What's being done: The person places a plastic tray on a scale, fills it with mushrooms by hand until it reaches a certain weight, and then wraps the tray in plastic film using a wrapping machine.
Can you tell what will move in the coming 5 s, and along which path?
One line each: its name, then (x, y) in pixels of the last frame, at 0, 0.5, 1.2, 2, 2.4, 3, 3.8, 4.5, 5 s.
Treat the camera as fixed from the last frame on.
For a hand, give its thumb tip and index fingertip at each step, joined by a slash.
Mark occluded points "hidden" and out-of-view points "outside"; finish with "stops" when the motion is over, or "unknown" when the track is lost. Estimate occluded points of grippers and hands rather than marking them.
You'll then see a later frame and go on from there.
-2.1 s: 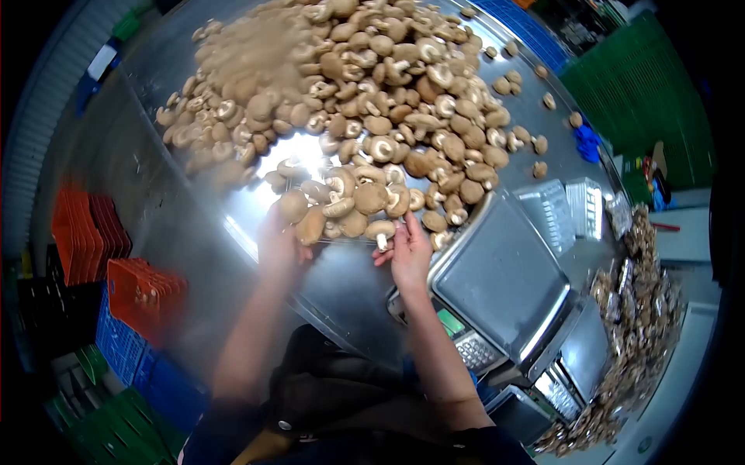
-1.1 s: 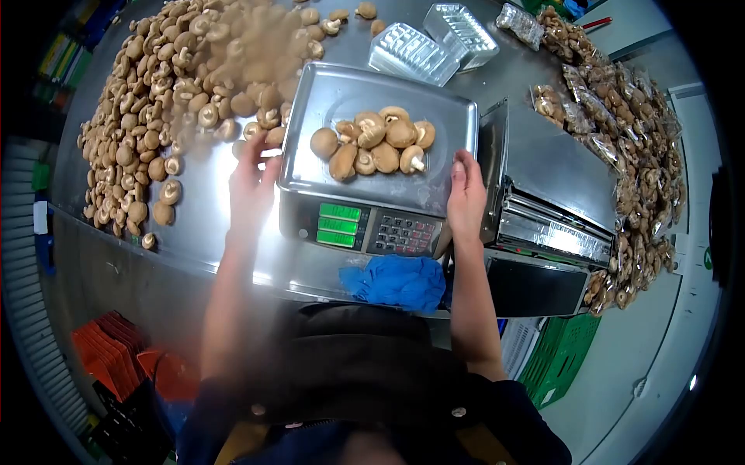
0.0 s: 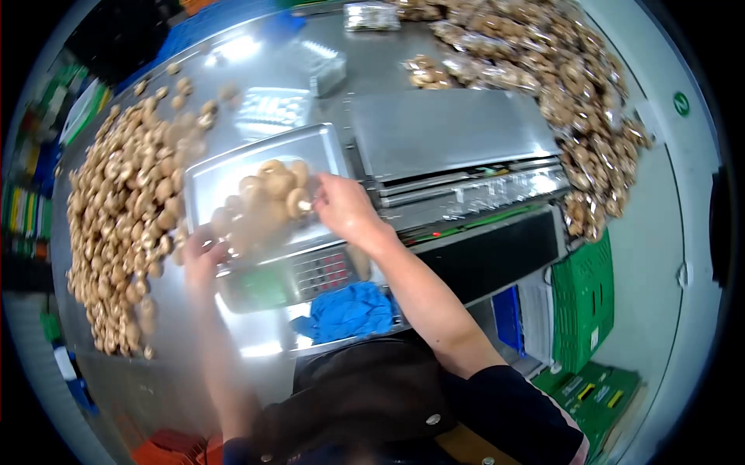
clear plastic tray of mushrooms: (265, 203) (475, 134) (490, 132) (490, 132) (490, 132) (490, 132) (493, 256) (427, 343) (409, 396)
sheet of plastic wrapping film: hidden (486, 197) (498, 196) (505, 193) (500, 190) (482, 107) (506, 243) (445, 332) (432, 377)
left hand: (224, 244)/(221, 229) (436, 152)/(429, 137) (448, 190)/(477, 176) (416, 202)/(425, 200) (412, 202)/(419, 200) (423, 66)/(405, 54) (456, 236)/(452, 238) (322, 330)/(313, 349) (395, 342)/(393, 344)
right hand: (322, 200)/(317, 180) (522, 151)/(514, 135) (548, 174)/(539, 164) (571, 180)/(569, 174) (553, 173)/(552, 170) (534, 85)/(534, 73) (534, 224)/(533, 228) (505, 296)/(511, 318) (402, 363)/(403, 370)

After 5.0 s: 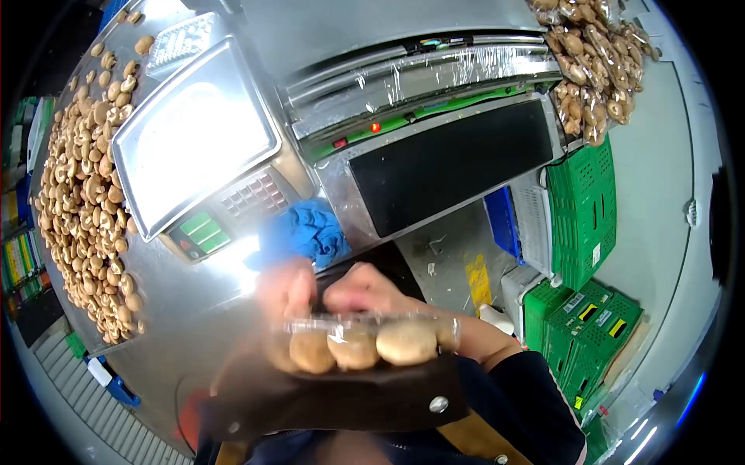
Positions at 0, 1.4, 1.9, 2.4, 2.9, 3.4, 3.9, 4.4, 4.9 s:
clear plastic tray of mushrooms: (361, 344) outside outside outside stops
sheet of plastic wrapping film: (361, 337) outside outside outside hidden hidden hidden hidden hidden
stack of clear plastic trays: (184, 42) (184, 42) (184, 42) (184, 42) (184, 42) (184, 42) (184, 42) (175, 54) (179, 55)
left hand: (314, 286)/(315, 288) (312, 226)/(328, 227) (305, 225)/(317, 224) (295, 248)/(308, 245) (160, 288)/(158, 280) (114, 310)/(112, 321) (108, 252)/(98, 264) (115, 259)/(102, 265) (110, 261)/(94, 265)
right hand: (333, 311)/(339, 318) outside outside outside (147, 143)/(148, 134) (120, 138)/(114, 129) (187, 45)/(189, 14) (178, 68)/(172, 29) (177, 69)/(172, 32)

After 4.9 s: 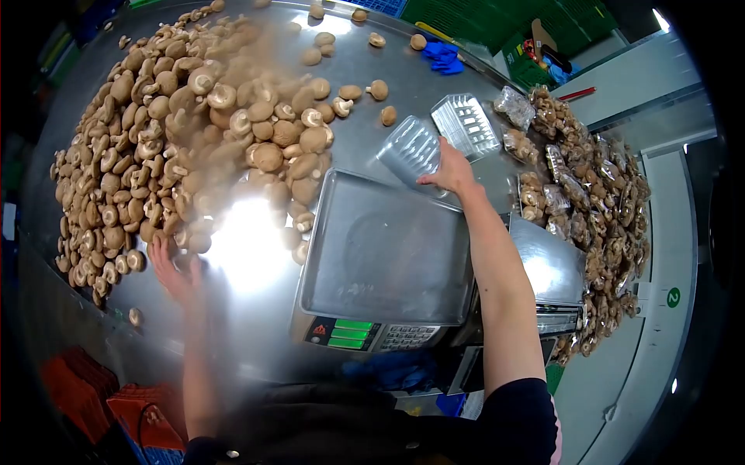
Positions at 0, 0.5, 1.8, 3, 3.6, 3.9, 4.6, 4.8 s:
clear plastic tray of mushrooms: (410, 151) (413, 155) (295, 226) (173, 222) (241, 263) (361, 264) (406, 282) (401, 274)
left hand: (189, 256)/(164, 240) (186, 289)/(163, 266) (205, 293)/(200, 265) (155, 248)/(153, 236) (207, 303)/(203, 280) (320, 299)/(319, 278) (384, 272)/(370, 236) (402, 279)/(390, 247)
right hand: (422, 181)/(440, 144) (439, 165)/(446, 145) (363, 199)/(354, 191) (204, 218)/(203, 198) (298, 264)/(295, 243) (417, 273)/(419, 254) (457, 294)/(470, 266) (431, 266)/(437, 246)

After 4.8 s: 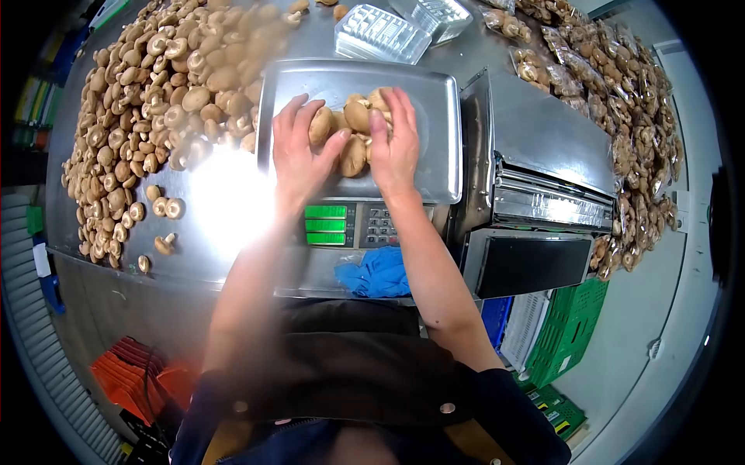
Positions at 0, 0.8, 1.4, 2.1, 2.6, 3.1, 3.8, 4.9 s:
brown mushroom with white stem: hidden (426, 162) (400, 132) (371, 207) (348, 266) stops
left hand: (344, 136)/(321, 103) (297, 163)/(276, 126) (201, 210)/(195, 208) (209, 214)/(206, 208) (290, 154)/(295, 101) (318, 133)/(299, 97) (354, 165)/(324, 110) (298, 175)/(287, 140)
right hand: (376, 115)/(385, 97) (416, 165)/(430, 146) (404, 140)/(414, 123) (414, 154)/(419, 134) (364, 132)/(369, 90) (368, 117)/(375, 86) (365, 110)/(389, 76) (413, 158)/(421, 115)

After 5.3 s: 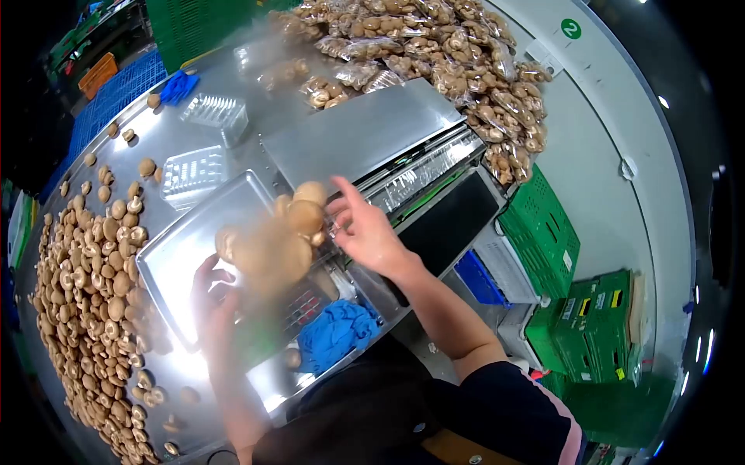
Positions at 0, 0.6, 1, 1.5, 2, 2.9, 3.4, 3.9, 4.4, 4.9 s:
clear plastic tray of mushrooms: (274, 238) (393, 122) (405, 116) (405, 116) (418, 132) (446, 247) (437, 322) (486, 337) (452, 305) (394, 13)
sheet of plastic wrapping film: (425, 172) (425, 172) (415, 179) (439, 127) (402, 146) (434, 261) (431, 332) (484, 337) (439, 317) (385, 15)
left hand: (237, 294)/(219, 258) (372, 149)/(352, 130) (360, 202)/(376, 174) (360, 130)/(370, 119) (396, 146)/(381, 139) (375, 272)/(390, 296) (394, 331)/(393, 340) (487, 297)/(478, 299) (420, 293)/(416, 286) (304, 356)/(283, 344)
right hand: (340, 232)/(337, 181) (429, 122)/(419, 95) (474, 139)/(460, 130) (510, 88)/(502, 87) (439, 111)/(442, 109) (475, 201)/(486, 215) (429, 297)/(432, 308) (451, 379)/(443, 385) (485, 283)/(451, 294) (426, 59)/(402, 65)

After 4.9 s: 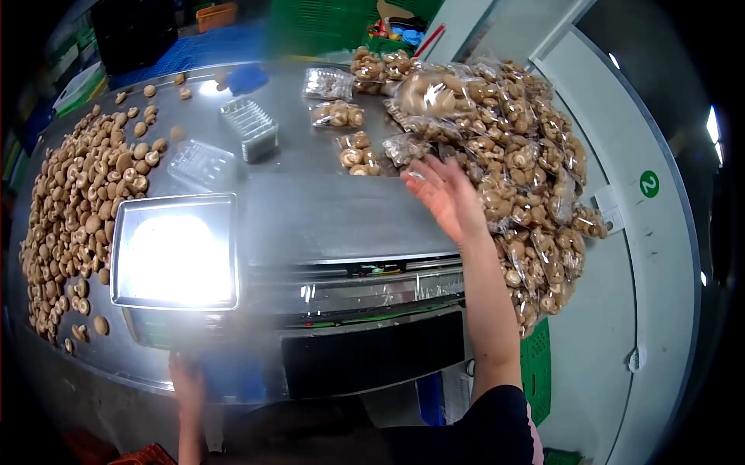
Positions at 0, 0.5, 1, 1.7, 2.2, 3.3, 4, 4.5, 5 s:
stack of clear plastic trays: (203, 165) (203, 165) (203, 165) (195, 170) (186, 168) (192, 170) (190, 169) (192, 169) (180, 170)
left hand: (195, 371)/(184, 351) (180, 370)/(173, 357) (77, 323)/(65, 307) (87, 284)/(72, 267) (84, 307)/(65, 304) (68, 303)/(56, 289) (77, 290)/(76, 285) (82, 298)/(81, 288) (87, 303)/(86, 293)
right hand: (446, 168)/(421, 163) (297, 272)/(294, 258) (128, 267)/(133, 258) (196, 184)/(200, 145) (186, 188)/(194, 145) (196, 177)/(204, 146) (187, 185)/(195, 147) (189, 185)/(199, 151) (181, 183)/(187, 146)

